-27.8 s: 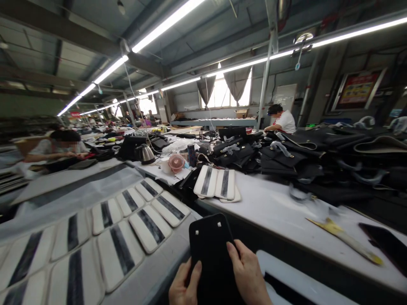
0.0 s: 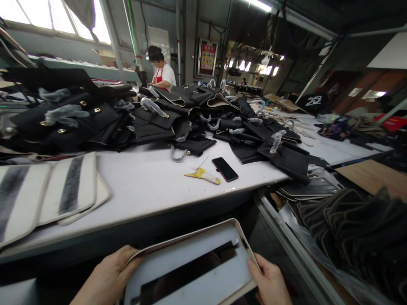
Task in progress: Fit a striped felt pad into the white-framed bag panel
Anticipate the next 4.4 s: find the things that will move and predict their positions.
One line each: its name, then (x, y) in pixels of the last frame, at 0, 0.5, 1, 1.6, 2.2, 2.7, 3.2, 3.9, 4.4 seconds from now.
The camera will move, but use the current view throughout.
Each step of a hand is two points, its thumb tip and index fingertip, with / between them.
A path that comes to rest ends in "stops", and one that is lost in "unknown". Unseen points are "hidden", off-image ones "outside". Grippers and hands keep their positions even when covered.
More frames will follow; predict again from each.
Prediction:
white-framed bag panel: (189, 270) (189, 268) (202, 266) (202, 266) (203, 264) (197, 270) (199, 267) (197, 260) (199, 259)
left hand: (142, 256)/(142, 266) (153, 256)/(148, 266) (238, 223)/(237, 227) (233, 226)/(234, 231) (232, 226)/(235, 229) (231, 226)/(235, 227) (232, 227)/(234, 228) (233, 222)/(233, 223) (233, 222)/(234, 223)
right hand: (246, 259)/(239, 257) (248, 263)/(242, 263) (247, 259)/(241, 260) (245, 257)/(239, 262) (247, 261)/(242, 256) (247, 258)/(240, 260) (246, 260)/(241, 256) (246, 256)/(242, 244) (245, 255)/(243, 243)

